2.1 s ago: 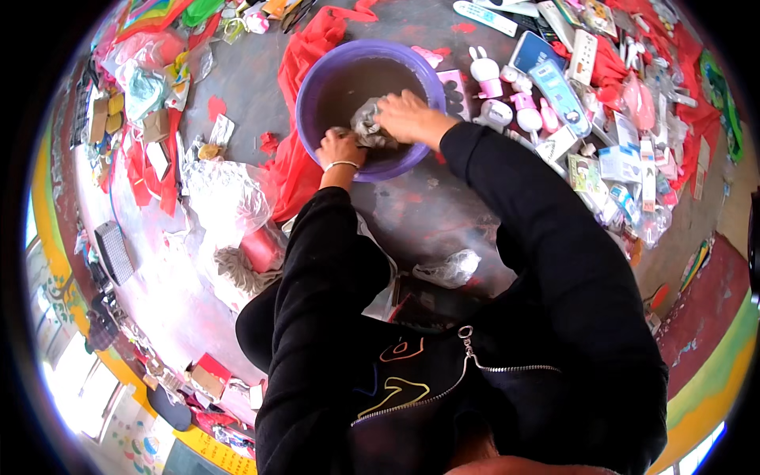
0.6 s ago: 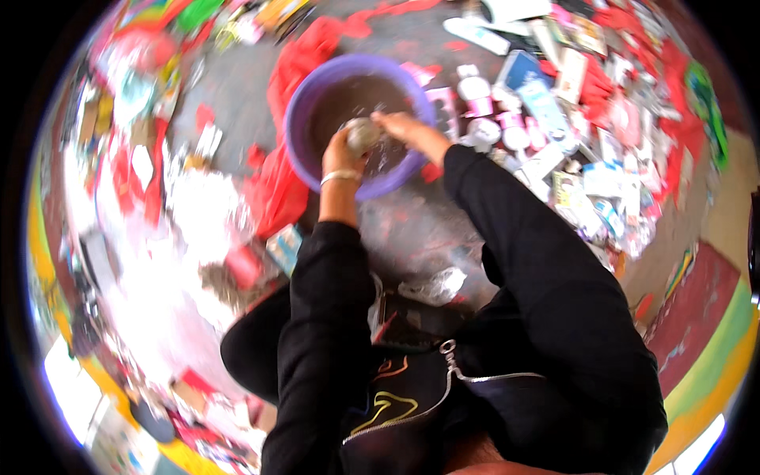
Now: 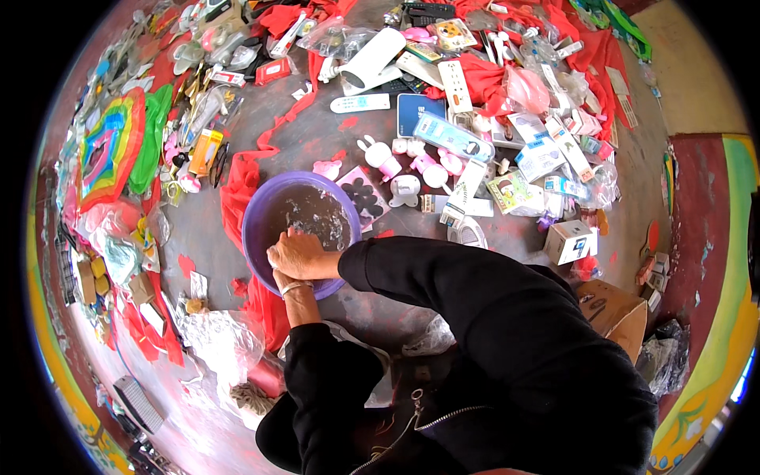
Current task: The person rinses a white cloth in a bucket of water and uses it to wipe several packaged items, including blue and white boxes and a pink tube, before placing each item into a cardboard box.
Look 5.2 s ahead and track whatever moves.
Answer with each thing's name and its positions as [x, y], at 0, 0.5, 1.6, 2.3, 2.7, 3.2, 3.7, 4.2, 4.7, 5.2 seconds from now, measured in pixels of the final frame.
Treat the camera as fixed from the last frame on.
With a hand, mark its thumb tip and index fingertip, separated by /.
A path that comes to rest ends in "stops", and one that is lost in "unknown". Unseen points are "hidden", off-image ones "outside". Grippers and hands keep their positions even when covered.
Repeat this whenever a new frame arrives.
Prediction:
white cloth: [285, 264] [268, 280] [258, 214] [289, 222] [294, 242] [278, 233] hidden hidden hidden hidden
left hand: [275, 248]/[287, 232] [257, 246]/[273, 225] [251, 247]/[250, 238] [271, 259]/[274, 257] [298, 256]/[281, 235] [253, 256]/[266, 234] [256, 258]/[267, 240] [230, 284]/[245, 257] [243, 259]/[259, 236] [261, 235]/[265, 223]
right hand: [272, 248]/[283, 249] [268, 274]/[268, 258] [249, 166]/[254, 181] [322, 223]/[317, 220] [301, 239]/[302, 238] [274, 205]/[278, 208] [251, 264]/[254, 254] [245, 302]/[234, 281] [243, 265]/[239, 236] [237, 245]/[233, 217]

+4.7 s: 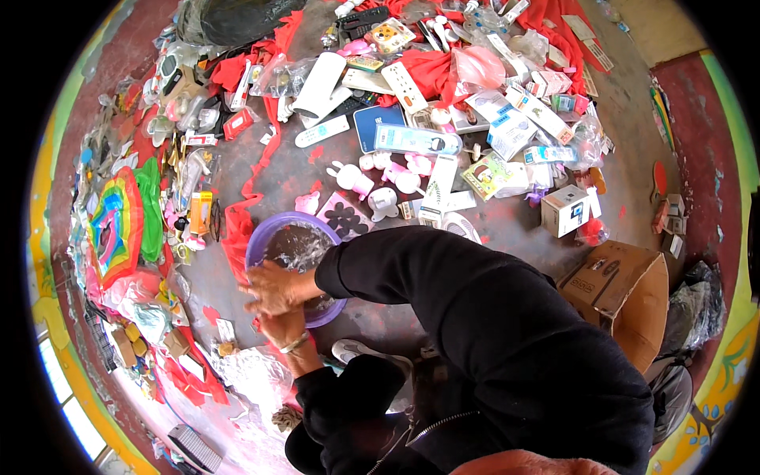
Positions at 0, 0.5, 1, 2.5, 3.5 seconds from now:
left hand: [252, 304]/[262, 281] [263, 279]/[265, 268] [252, 280]/[264, 285] [230, 317]/[232, 303] [254, 309]/[257, 299]
right hand: [257, 308]/[247, 284] [241, 295]/[233, 272] [236, 259]/[252, 269] [223, 331]/[217, 307] [251, 321]/[253, 317]

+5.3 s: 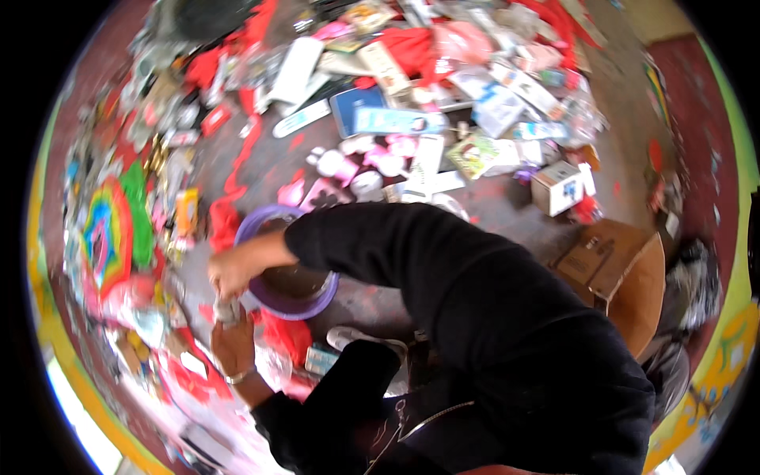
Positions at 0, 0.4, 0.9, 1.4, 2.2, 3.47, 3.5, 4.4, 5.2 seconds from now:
white cloth: [227, 311] [199, 296] [200, 293] [203, 307] [232, 274] [230, 273] [229, 275] [231, 302] [244, 307]
left hand: [219, 311]/[224, 292] [204, 315]/[215, 308] [185, 326]/[195, 315] [209, 310]/[203, 299] [200, 304]/[208, 281] [256, 299]/[256, 293] [255, 297]/[255, 292] [197, 318]/[208, 284] [209, 315]/[196, 294]
right hand: [221, 295]/[224, 289] [201, 287]/[207, 284] [205, 262]/[204, 252] [218, 288]/[212, 280] [220, 226]/[217, 216] [197, 252]/[197, 251] [197, 258]/[196, 256] [194, 241]/[208, 221] [211, 308]/[222, 293]

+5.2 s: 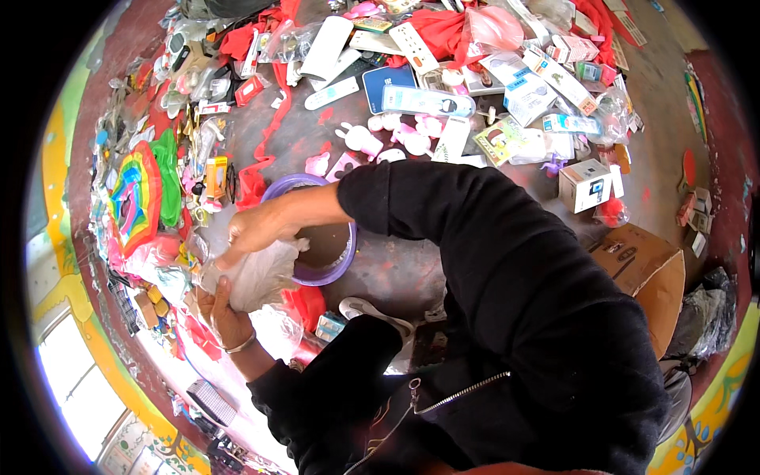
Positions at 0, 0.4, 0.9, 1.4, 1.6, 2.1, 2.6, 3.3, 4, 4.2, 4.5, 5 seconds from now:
white cloth: [258, 273] [253, 206] [251, 290] [256, 272] [268, 229] [437, 80] [409, 105] [352, 190] [324, 212] [307, 255] [299, 262] [308, 93]
light blue plastic package with cartoon girl: [429, 102] [429, 102] [429, 102] [429, 102] [429, 102] [429, 102] [431, 102] [312, 164] [296, 249] [296, 252] [302, 252] [308, 276]
left hand: [224, 279]/[214, 260] [203, 292]/[205, 301] [230, 272]/[234, 254] [231, 275]/[213, 265] [230, 275]/[223, 266] [256, 255]/[260, 245] [264, 258]/[267, 248] [280, 250]/[274, 236] [274, 243]/[296, 223] [266, 247]/[296, 225] [271, 270]/[314, 241] [303, 301]/[321, 233]
right hand: [225, 272]/[238, 260] [222, 181]/[233, 176] [217, 273]/[229, 277] [220, 270]/[238, 269] [243, 217]/[250, 212] [418, 59]/[421, 56] [427, 110]/[426, 105] [335, 171]/[316, 166] [322, 268]/[300, 275] [301, 256]/[268, 259] [300, 268]/[271, 262] [290, 64]/[289, 48]

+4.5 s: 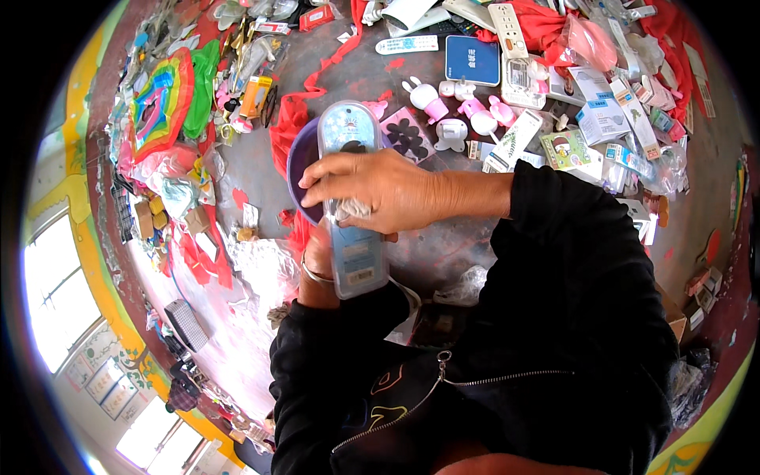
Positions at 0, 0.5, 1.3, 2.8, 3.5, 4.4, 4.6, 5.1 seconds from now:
white cloth: [348, 210] [417, 30] [385, 459] [382, 198] [312, 310] [290, 265] [386, 187] [374, 235]
light blue plastic package with cartoon girl: [354, 199] [358, 231] outside [235, 374] [223, 368] [348, 401] [328, 404] [263, 340]
left hand: [311, 210]/[367, 190] [347, 257]/[383, 185] outside/[343, 421] [217, 289]/[238, 222] [237, 294]/[243, 222] [346, 321]/[386, 283] [281, 296]/[339, 239] [204, 283]/[217, 220]
right hand: [345, 216]/[315, 202] outside outside [355, 147]/[357, 147] [313, 301]/[306, 300] [270, 268]/[267, 248] [335, 170]/[356, 148] [326, 228]/[341, 203]

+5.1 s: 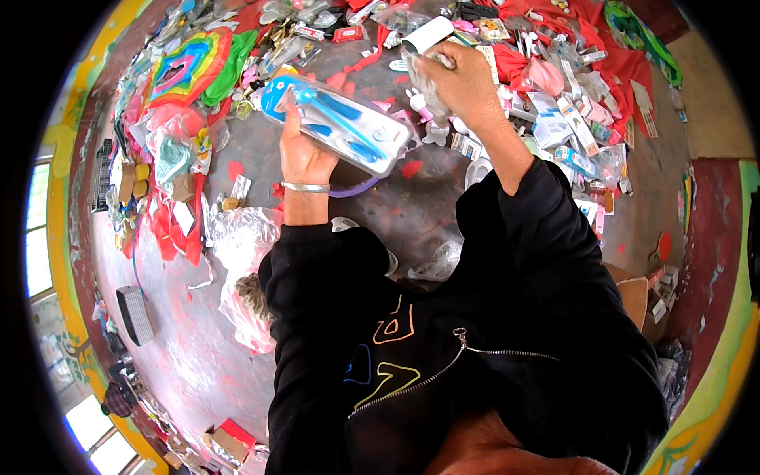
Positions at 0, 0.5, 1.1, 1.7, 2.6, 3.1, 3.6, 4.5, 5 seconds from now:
white cloth: [427, 81] [393, 138] [401, 89] [412, 143] [479, 142] [584, 281] [618, 353] [552, 326] [576, 327]
light blue plastic package with cartoon girl: [336, 122] [301, 118] [343, 129] [302, 133] [376, 69] outside [662, 306] [566, 294] [569, 304]
left hand: [286, 99]/[312, 75] [284, 105]/[314, 87] [303, 102]/[333, 82] [287, 105]/[309, 86] [332, 50]/[366, 40] outside [404, 66]/[428, 61] [436, 91]/[441, 90] [426, 85]/[430, 82]
right hand: [409, 66]/[414, 65] [342, 157]/[345, 146] [392, 73]/[391, 70] [333, 165]/[352, 134] [421, 127]/[433, 87] [532, 83]/[541, 83] [640, 333]/[633, 325] [563, 322]/[562, 322] [581, 320]/[582, 321]

